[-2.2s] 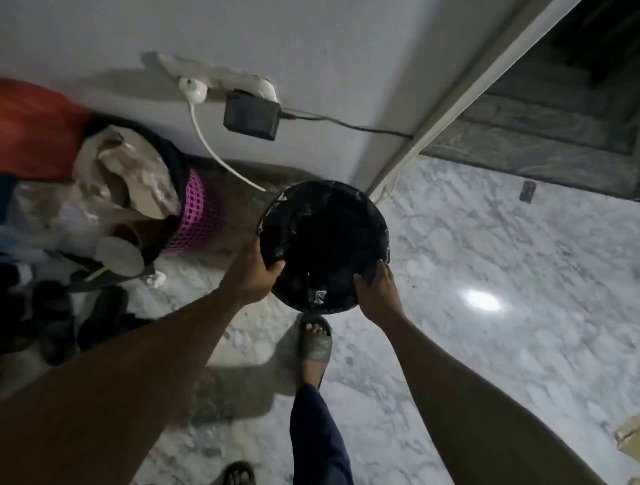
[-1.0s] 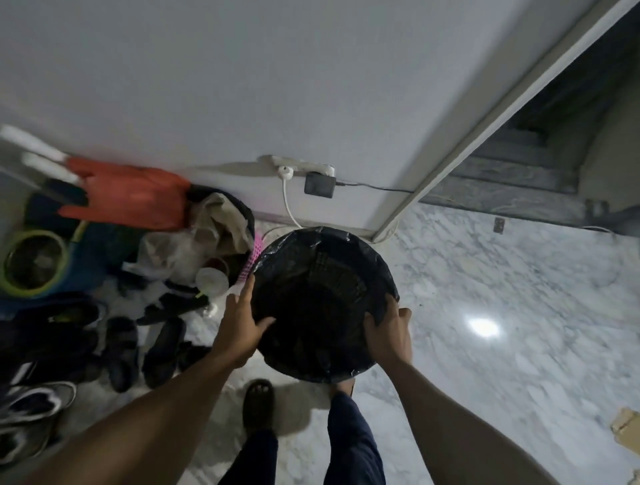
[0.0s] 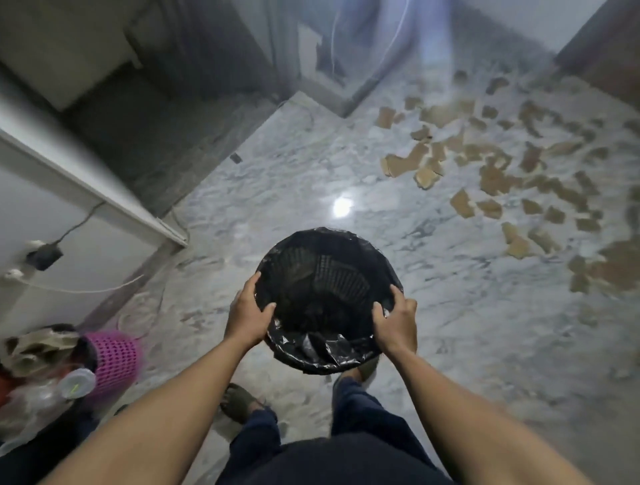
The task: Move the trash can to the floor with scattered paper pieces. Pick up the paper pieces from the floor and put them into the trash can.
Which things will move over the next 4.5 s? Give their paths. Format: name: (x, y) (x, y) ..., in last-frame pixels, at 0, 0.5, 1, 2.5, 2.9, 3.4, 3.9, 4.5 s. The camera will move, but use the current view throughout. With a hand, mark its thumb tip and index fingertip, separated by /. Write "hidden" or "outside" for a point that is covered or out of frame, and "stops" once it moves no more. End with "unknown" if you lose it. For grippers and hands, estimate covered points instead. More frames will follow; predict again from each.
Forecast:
black mesh trash can with liner: (326, 300) (499, 227) (521, 110) (490, 58) (474, 75) (461, 95) stops
left hand: (275, 305)/(259, 274) (422, 225)/(416, 191) (445, 121)/(455, 100) (469, 70)/(466, 59) (461, 75)/(460, 65) (462, 87)/(461, 84) (421, 154)/(414, 143) (416, 157)/(410, 157)
right hand: (376, 301)/(391, 284) (521, 255)/(535, 249) (536, 155)/(545, 156) (498, 90)/(508, 85) (490, 88)/(502, 83) (479, 92)/(484, 88) (426, 153)/(441, 151) (431, 155)/(437, 159)

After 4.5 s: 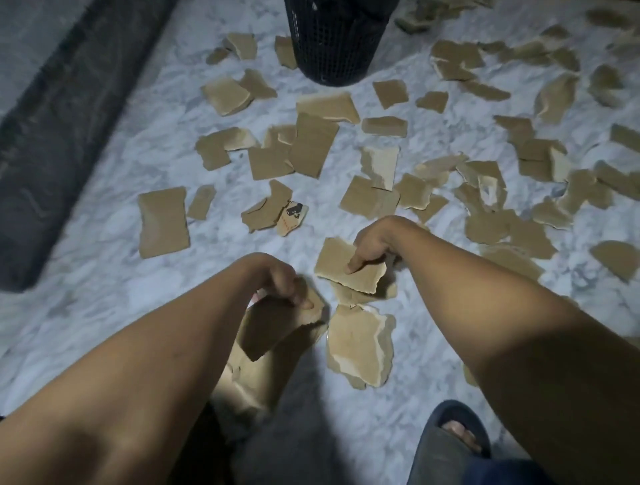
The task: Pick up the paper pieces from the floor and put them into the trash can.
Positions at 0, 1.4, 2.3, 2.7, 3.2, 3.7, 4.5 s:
bunch of torn brown cardboard pieces: (280, 320) (334, 328) (276, 253) (275, 237) (254, 350) (281, 291) (297, 283)
bunch of cardboard pieces with barcode label: (350, 267) (365, 228) (334, 253) (349, 241) (358, 240) (362, 223) (348, 226)
left hand: (307, 301)/(291, 302) (344, 311)/(340, 280) (282, 231)/(261, 236) (267, 214)/(245, 221) (257, 335)/(249, 334) (290, 273)/(274, 275) (297, 284)/(283, 265)
right hand: (346, 268)/(366, 262) (352, 230)/(365, 218) (336, 271)/(358, 248) (336, 243)/(354, 227) (345, 235)/(363, 222) (352, 219)/(365, 206) (337, 233)/(346, 215)

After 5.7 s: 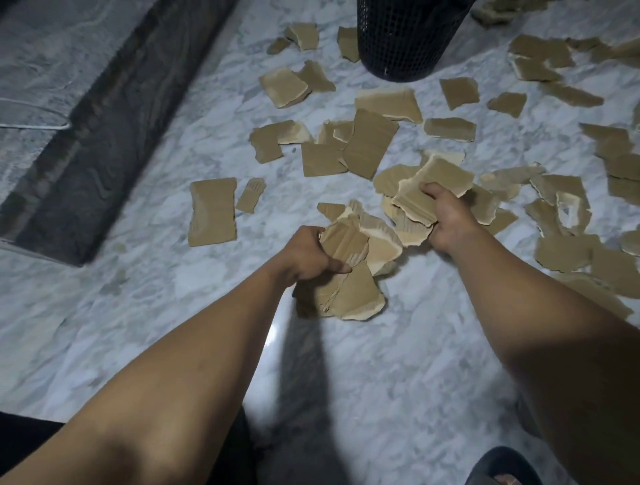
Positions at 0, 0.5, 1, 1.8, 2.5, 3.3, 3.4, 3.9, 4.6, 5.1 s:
bunch of torn brown cardboard pieces: (348, 265) (224, 203) (233, 222) (304, 217) (305, 215) (314, 224) (336, 227) (385, 248) (378, 236) (378, 235)
bunch of cardboard pieces with barcode label: (420, 197) (341, 240) (330, 248) (398, 221) (427, 184) (435, 184) (461, 203) (458, 250) (471, 196) (427, 194)
left hand: (350, 271)/(341, 251) (231, 196)/(204, 208) (233, 217)/(201, 220) (306, 201)/(286, 207) (304, 209)/(286, 206) (311, 212)/(300, 212) (333, 213)/(324, 210) (394, 244)/(368, 213) (379, 228)/(346, 201) (390, 227)/(359, 213)
right hand: (415, 187)/(409, 192) (328, 234)/(340, 227) (324, 247)/(338, 230) (391, 220)/(410, 209) (421, 172)/(456, 172) (425, 178)/(441, 179) (448, 200)/(461, 196) (444, 248)/(463, 229) (462, 189)/(474, 192) (430, 195)/(446, 184)

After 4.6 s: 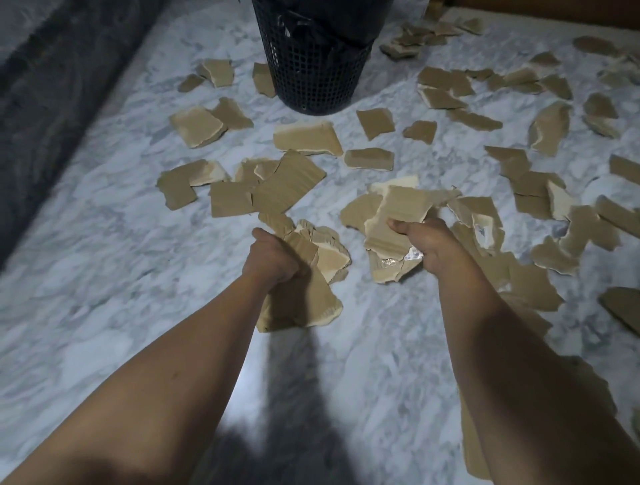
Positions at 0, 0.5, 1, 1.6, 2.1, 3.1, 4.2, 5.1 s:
bunch of torn brown cardboard pieces: (305, 278) (303, 278) (297, 290) (227, 264) (227, 264) (238, 276) (239, 278) (306, 236)
bunch of cardboard pieces with barcode label: (392, 228) (349, 230) (384, 243) (348, 202) (274, 201) (330, 258) (315, 282) (374, 268)
left hand: (303, 270)/(268, 245) (313, 270)/(283, 255) (302, 284)/(281, 279) (234, 255)/(204, 258) (229, 249)/(194, 251) (244, 262)/(206, 271) (243, 262)/(206, 270) (305, 242)/(290, 211)
right hand: (381, 222)/(395, 222) (351, 231)/(365, 218) (380, 239)/(405, 251) (338, 202)/(373, 195) (260, 190)/(288, 191) (321, 250)/(344, 250) (308, 275)/(317, 259) (364, 252)/(377, 239)

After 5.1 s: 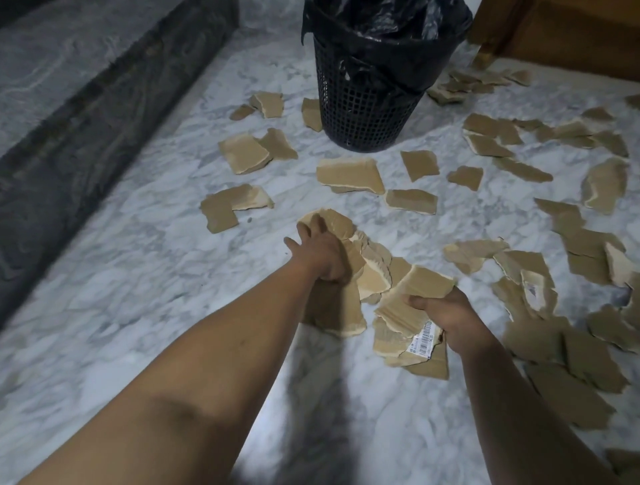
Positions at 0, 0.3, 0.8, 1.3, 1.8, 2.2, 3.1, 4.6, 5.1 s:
bunch of torn brown cardboard pieces: (342, 275) (343, 274) (345, 247) (341, 250) (286, 251) (247, 250) (276, 312) (376, 61) (357, 40)
bunch of cardboard pieces with barcode label: (411, 318) (411, 317) (404, 315) (403, 313) (399, 310) (399, 308) (343, 266) (519, 67) (555, 51)
left hand: (341, 281)/(327, 246) (345, 278)/(329, 249) (345, 254)/(333, 216) (343, 254)/(332, 222) (283, 254)/(267, 224) (248, 260)/(232, 226) (281, 320)/(271, 272) (369, 54)/(363, 48) unknown
right hand: (403, 299)/(416, 286) (402, 298)/(416, 284) (393, 296)/(406, 281) (391, 294)/(406, 279) (390, 299)/(406, 284) (392, 295)/(407, 282) (334, 250)/(338, 247) (530, 41)/(542, 57) (577, 22)/(565, 44)

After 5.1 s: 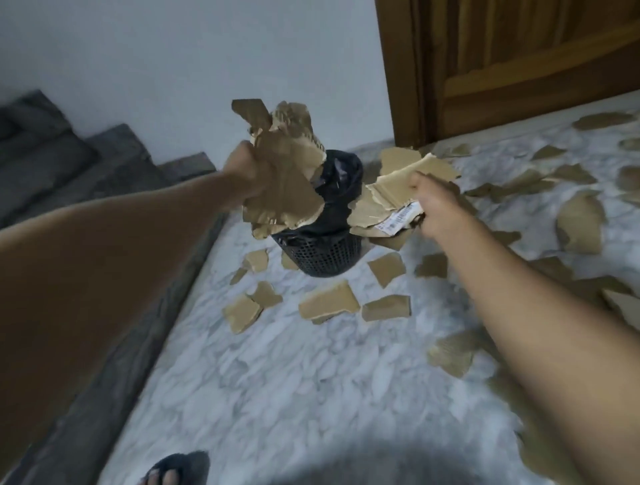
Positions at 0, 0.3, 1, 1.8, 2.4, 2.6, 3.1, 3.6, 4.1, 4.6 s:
bunch of torn brown cardboard pieces: (264, 236) (261, 227) (255, 210) stops
bunch of cardboard pieces with barcode label: (398, 195) (355, 169) (262, 213) stops
small stack of squarish cardboard scraps: (242, 313) (242, 313) (242, 313) (242, 313) (238, 326) (238, 320) (261, 311) (283, 315) (285, 313) (292, 287)
small stack of oblong cardboard scraps: (329, 301) (329, 301) (329, 301) (329, 301) (311, 314) (304, 320) (336, 311) (381, 327) (373, 287) (373, 286)
right hand: (400, 176)/(412, 180) (366, 155)/(372, 152) (288, 140)/(299, 139) (333, 272)/(333, 276) (305, 326)/(313, 288) (297, 332)/(309, 300) (312, 315)/(349, 295) (364, 330)/(387, 301) (355, 291)/(387, 270) (354, 286)/(380, 271)

